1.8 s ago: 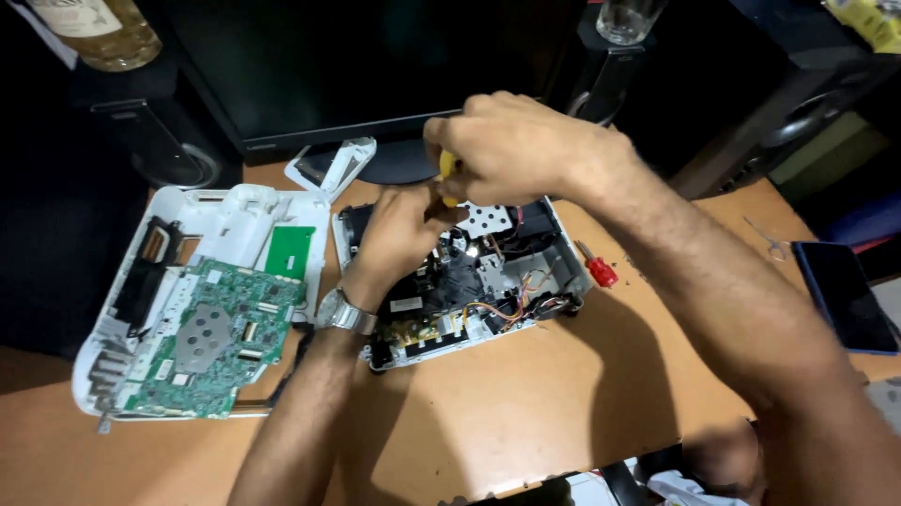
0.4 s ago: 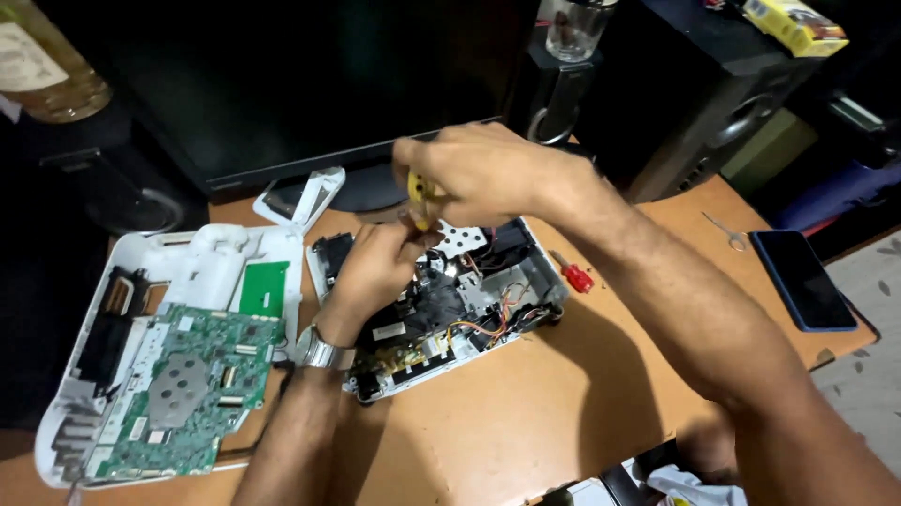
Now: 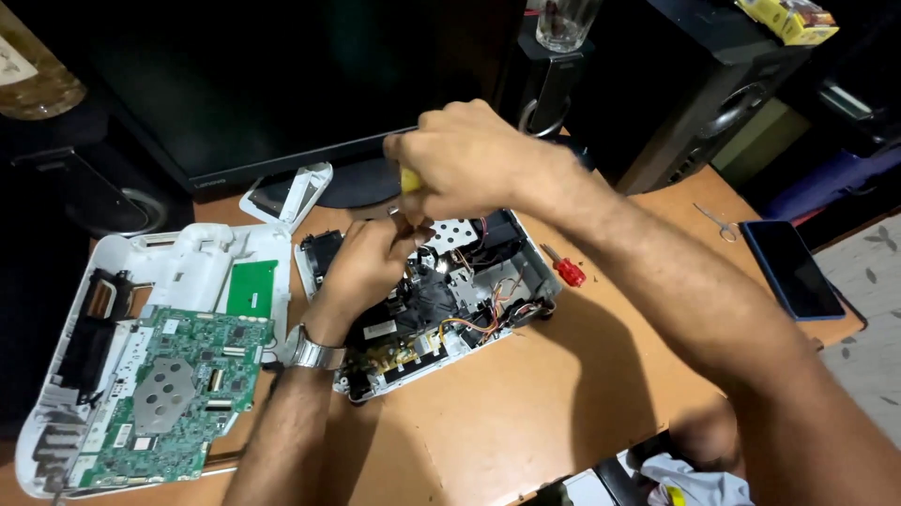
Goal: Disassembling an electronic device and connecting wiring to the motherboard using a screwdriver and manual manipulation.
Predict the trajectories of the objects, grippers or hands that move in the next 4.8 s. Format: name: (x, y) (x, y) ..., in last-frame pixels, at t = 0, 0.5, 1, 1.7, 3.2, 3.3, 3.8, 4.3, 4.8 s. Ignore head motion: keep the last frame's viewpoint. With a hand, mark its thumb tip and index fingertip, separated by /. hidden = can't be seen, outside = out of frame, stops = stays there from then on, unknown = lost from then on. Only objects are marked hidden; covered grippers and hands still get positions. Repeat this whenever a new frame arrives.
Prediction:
yellow-handled screwdriver: (411, 186) (415, 206) (397, 186) (419, 205) (735, 162) (777, 187) (727, 219) (704, 220) (742, 229)
left hand: (419, 229)/(416, 250) (418, 235)/(418, 249) (420, 230)/(414, 243) (424, 243)/(419, 248) (528, 276)/(523, 234) (538, 290)/(536, 264) (613, 343)/(610, 312) (605, 328)/(576, 288) (612, 322)/(582, 286)
right hand: (397, 210)/(417, 173) (399, 196)/(416, 182) (388, 215)/(380, 153) (425, 228)/(405, 203) (692, 166)/(698, 177) (758, 177)/(749, 182) (706, 213)/(717, 207) (678, 217)/(687, 211) (718, 219)/(727, 216)

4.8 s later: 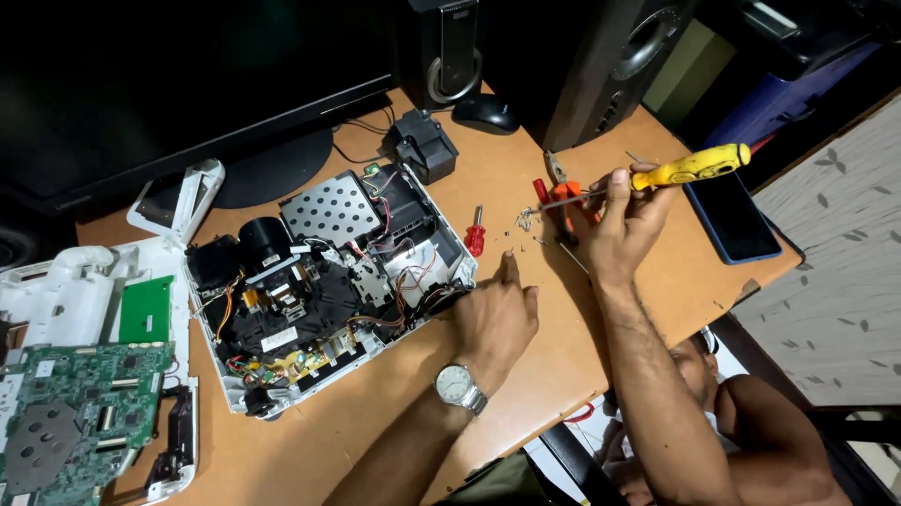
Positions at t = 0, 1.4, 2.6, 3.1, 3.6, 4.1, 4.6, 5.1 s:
yellow-handled screwdriver: (649, 180) (667, 178) (657, 179) (654, 179) (653, 178) (649, 182) (486, 192) (358, 202)
left hand: (533, 294)/(502, 258) (521, 218)/(522, 218) (552, 260)/(524, 230) (520, 247)/(521, 226) (519, 231)/(519, 227) (501, 330)/(520, 312) (327, 346)/(344, 320) (276, 343)/(285, 318)
right hand: (623, 173)/(633, 168) (643, 168)/(656, 165) (632, 170)/(642, 167) (631, 170)/(642, 167) (630, 170)/(641, 167) (626, 175)/(620, 182) (440, 226)/(438, 208) (325, 249)/(327, 227)

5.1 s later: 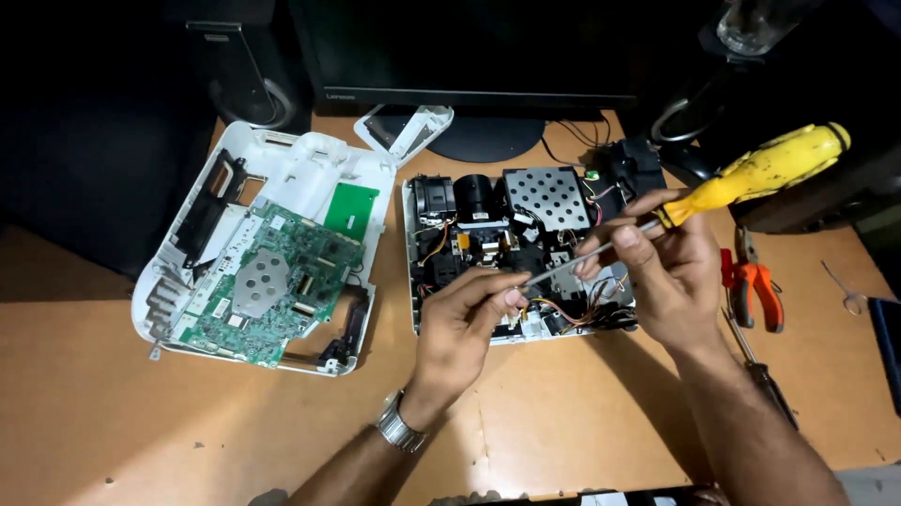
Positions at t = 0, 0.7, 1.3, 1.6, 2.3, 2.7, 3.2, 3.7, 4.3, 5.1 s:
yellow-handled screwdriver: (687, 208) (694, 208) (672, 193) (695, 178) (682, 170) (702, 167) (743, 193) (736, 238) (693, 246) (647, 254)
small metal screw: (520, 288) (529, 288) (529, 279) (553, 264) (564, 249) (576, 244) (587, 248) hidden hidden hidden
left hand: (514, 294)/(527, 276) (519, 297)/(534, 279) (522, 285)/(537, 264) (538, 276)/(558, 252) (434, 207)/(395, 208) (458, 181)/(414, 206) (463, 174)/(433, 192) (460, 183)/(421, 182) stops
right hand: (622, 235)/(629, 216) (628, 237)/(638, 213) (578, 246)/(580, 233) (600, 221)/(611, 206) (618, 195)/(613, 195) (634, 189)/(629, 192) (667, 204)/(647, 214) (668, 239)/(643, 244) (635, 253)/(618, 257) (592, 262)/(607, 290)

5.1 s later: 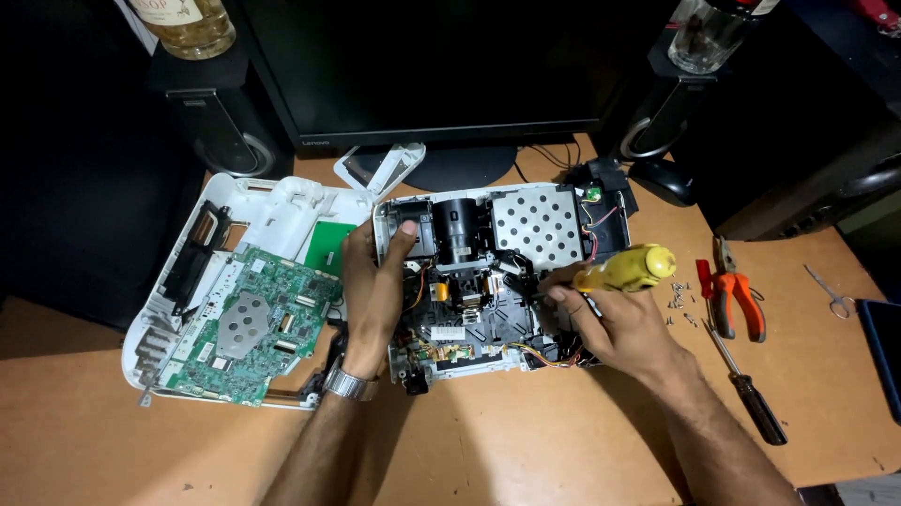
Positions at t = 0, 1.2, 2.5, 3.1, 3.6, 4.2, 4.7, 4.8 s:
yellow-handled screwdriver: (602, 275) (587, 279) (551, 212) (536, 226) (544, 210) (547, 223) (545, 232) (544, 232)
left hand: (417, 223)/(393, 222) (413, 223)/(392, 228) (418, 223)/(399, 255) (465, 230)/(453, 211) (580, 220)/(556, 205) (566, 243)/(552, 236) (540, 261)/(544, 246) (532, 264)/(543, 262)
right hand: (551, 286)/(568, 312) (537, 289)/(561, 297) (510, 255)/(533, 257) (518, 265)/(532, 267) (580, 257)/(578, 241) (570, 216)/(542, 186) (521, 203)/(611, 203) (517, 220)/(532, 162)

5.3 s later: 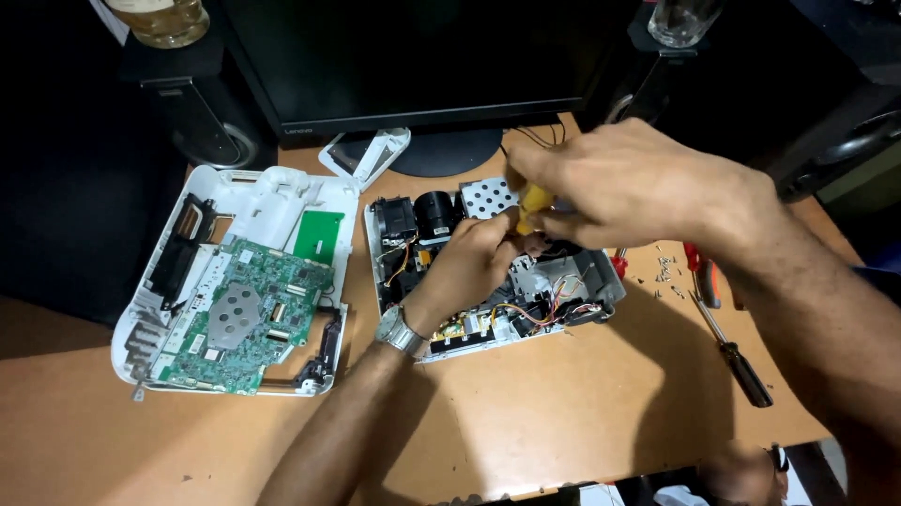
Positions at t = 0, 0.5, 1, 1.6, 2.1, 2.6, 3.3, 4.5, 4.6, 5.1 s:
yellow-handled screwdriver: (531, 209) (545, 215) (537, 221) (539, 227) (530, 203) (559, 216) (668, 317) hidden hidden hidden
left hand: (512, 242)/(528, 233) (529, 254)/(521, 245) (526, 250)/(532, 239) (410, 237)/(428, 216) (372, 252)/(384, 235) (370, 251)/(382, 238) (379, 255)/(397, 247) (531, 319)/(526, 322) (529, 317)/(527, 319) (532, 311)/(536, 311)
right hand: (541, 229)/(530, 182) (521, 222)/(560, 196) (539, 238)/(539, 206) (538, 231)/(526, 185) (522, 217)/(539, 172) (541, 182)/(580, 166) (671, 329)/(677, 317) (586, 309)/(580, 295) (588, 304)/(581, 294) (566, 318)/(555, 300)

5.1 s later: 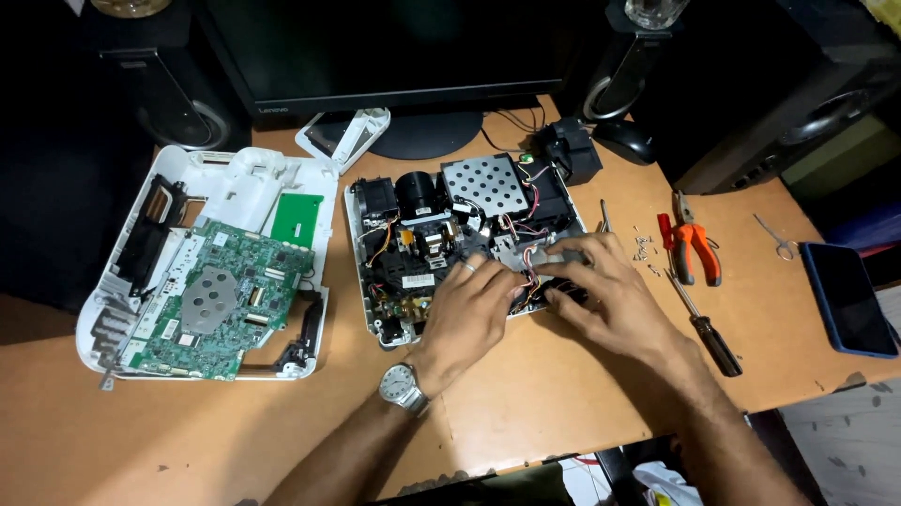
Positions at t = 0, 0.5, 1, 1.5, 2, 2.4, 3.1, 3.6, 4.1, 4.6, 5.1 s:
bundle of colored wires: (529, 275) (533, 282) (531, 290) (530, 288) (546, 280) (542, 281) (546, 285) (543, 280) stops
left hand: (517, 286)/(521, 286) (518, 287)/(526, 287) (518, 301)/(523, 296) (523, 297)/(522, 287) (533, 297)/(529, 295) (530, 291)/(528, 294) (533, 296)/(531, 290) (531, 283)/(534, 281) (528, 293)/(530, 279) stops
right hand: (550, 293)/(539, 275) (549, 296)/(548, 285) (546, 290)/(543, 283) (534, 278)/(551, 285) (549, 272)/(555, 304) (557, 302)/(567, 307) (542, 273)/(544, 288) (551, 302)/(528, 252) (553, 278)/(547, 279) (544, 278)/(540, 275) (538, 288)/(532, 275)

